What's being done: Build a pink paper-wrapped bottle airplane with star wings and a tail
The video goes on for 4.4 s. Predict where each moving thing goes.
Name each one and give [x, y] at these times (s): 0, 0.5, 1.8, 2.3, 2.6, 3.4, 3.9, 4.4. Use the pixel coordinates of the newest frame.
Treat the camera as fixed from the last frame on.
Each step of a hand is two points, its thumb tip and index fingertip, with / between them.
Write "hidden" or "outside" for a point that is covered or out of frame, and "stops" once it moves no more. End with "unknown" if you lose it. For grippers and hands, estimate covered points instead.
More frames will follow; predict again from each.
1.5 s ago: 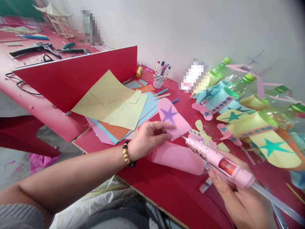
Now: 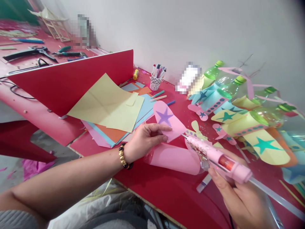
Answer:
pink hot glue gun: [219, 158] [209, 166] [216, 162] [223, 157] [227, 151] [244, 156] [241, 158] [237, 157]
pink paper wing with purple star: [168, 120] [167, 119] [168, 120] [168, 119] [168, 120] [168, 121] [172, 121] [193, 122]
left hand: [170, 138]/[172, 130] [170, 137]/[172, 130] [169, 138]/[173, 131] [169, 138]/[173, 132] [169, 139]/[172, 132] [170, 138]/[171, 131] [173, 141]/[174, 133] [182, 136]/[190, 133]
right hand: [212, 169]/[213, 151] [205, 173]/[204, 153] [210, 172]/[210, 152] [215, 169]/[216, 150] [219, 162]/[218, 149] [239, 160]/[240, 167] [233, 150]/[229, 148] [201, 158]/[200, 142]

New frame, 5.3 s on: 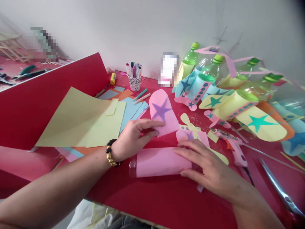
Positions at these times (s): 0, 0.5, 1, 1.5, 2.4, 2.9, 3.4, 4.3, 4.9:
pink paper wing with purple star: [162, 113] [169, 122] [172, 126] [173, 127] [174, 129] [175, 129] [172, 128] [172, 127] [170, 126]
left hand: [157, 132]/[165, 125] [158, 138]/[169, 135] [161, 142]/[171, 140] [161, 143]/[172, 142] [159, 145]/[175, 139] [159, 145]/[175, 138] [158, 146]/[175, 141] [158, 148]/[169, 151] [157, 149]/[170, 149]
right hand: [183, 170]/[174, 152] [180, 166]/[185, 145] [182, 164]/[184, 143] [184, 141]/[184, 145] [184, 144]/[186, 149] [184, 146]/[187, 153] [183, 144]/[187, 151] [182, 142]/[186, 149] [180, 143]/[187, 149]

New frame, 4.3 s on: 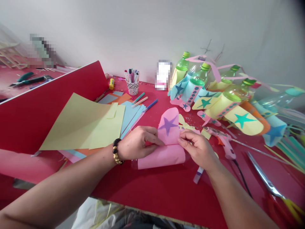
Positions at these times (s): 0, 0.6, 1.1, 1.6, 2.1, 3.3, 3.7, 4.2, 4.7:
pink paper wing with purple star: [169, 126] [167, 126] [166, 129] [165, 131] [164, 134] [163, 133] [161, 126] [151, 133] [151, 133]
pink paper-wrapped bottle: [162, 156] [161, 157] [161, 157] [161, 157] [161, 156] [161, 155] [157, 149] [155, 162] [154, 157]
left hand: [158, 145]/[167, 147] [156, 146]/[168, 145] [164, 151]/[169, 150] [164, 149]/[170, 149] [164, 148]/[170, 148] [163, 146]/[168, 144] [156, 131]/[159, 132] [152, 123]/[154, 126] [153, 124]/[154, 125]
right hand: [178, 139]/[182, 145] [176, 140]/[183, 145] [176, 141]/[183, 145] [181, 146]/[173, 143] [178, 149]/[169, 144] [175, 154]/[173, 135] [191, 153]/[179, 140] [192, 155]/[177, 141] [203, 133]/[202, 128]

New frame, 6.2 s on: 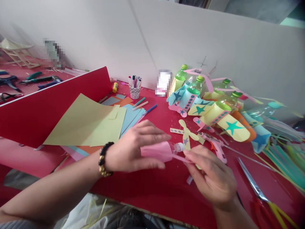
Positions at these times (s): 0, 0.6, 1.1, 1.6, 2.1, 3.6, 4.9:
pink hot glue gun: [214, 143] [214, 143] [219, 150] [223, 151] [228, 171] [203, 208] [200, 200]
pink paper wing with purple star: [183, 159] [182, 220] [179, 207] stops
small yellow paper square: [201, 139] [201, 139] [201, 139] [201, 139] hidden [189, 177] [125, 148]
left hand: [165, 164]/[174, 141] [167, 227]/[175, 216] [169, 227]/[177, 200] [165, 226]/[175, 198] [166, 220]/[175, 198] [161, 208]/[169, 201] [157, 223]/[169, 209]
right hand: [191, 163]/[189, 152] [186, 183]/[182, 174] [216, 156]/[219, 154] [221, 160]/[223, 157] [227, 183]/[221, 178] [200, 227]/[193, 211] [197, 217]/[190, 208]

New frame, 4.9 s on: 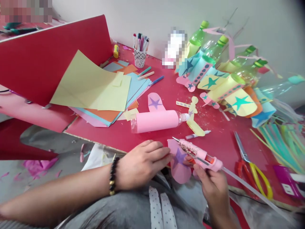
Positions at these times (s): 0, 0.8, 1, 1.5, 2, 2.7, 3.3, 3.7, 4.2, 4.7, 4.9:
pink hot glue gun: [199, 155] [193, 156] [192, 154] [191, 152] [197, 153] [204, 153] [209, 153] [204, 152] [194, 153] [190, 152] [194, 152]
left hand: [164, 165]/[174, 158] [167, 163]/[171, 151] stops
right hand: [194, 166]/[188, 161] [196, 170]/[196, 154] [195, 169]/[195, 152] [195, 168]/[195, 151] [198, 166]/[198, 151] [206, 167]/[206, 151] [209, 167]/[212, 149] [205, 166]/[206, 150] [197, 166]/[197, 150] [195, 167]/[194, 150] [198, 166]/[197, 150]

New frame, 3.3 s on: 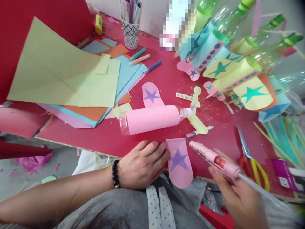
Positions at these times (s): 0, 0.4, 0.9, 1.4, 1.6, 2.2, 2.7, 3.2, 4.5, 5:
pink hot glue gun: [215, 160] [210, 159] [198, 161] [194, 161] [199, 161] [193, 162] [208, 161] [220, 161] [233, 130] [233, 130]
pink paper wing with purple star: [179, 162] [179, 162] [179, 162] [179, 162] [179, 162] [179, 162] [179, 162] [179, 162] [176, 172] [181, 182]
left hand: [164, 167]/[171, 153] [164, 167]/[171, 153] [165, 168]/[171, 153] [165, 168]/[171, 152] [165, 167]/[170, 153] [165, 168]/[171, 152] [164, 168]/[171, 153] [164, 168]/[171, 153] [160, 169]/[165, 164] [159, 176]/[167, 174]
right hand: [212, 170]/[216, 150] [208, 169]/[210, 151] [199, 171]/[199, 152] [196, 171]/[196, 152] [200, 170]/[199, 151] [197, 170]/[195, 152] [206, 170]/[209, 149] [217, 171]/[218, 159] [209, 160]/[207, 158] [187, 175]/[182, 173]

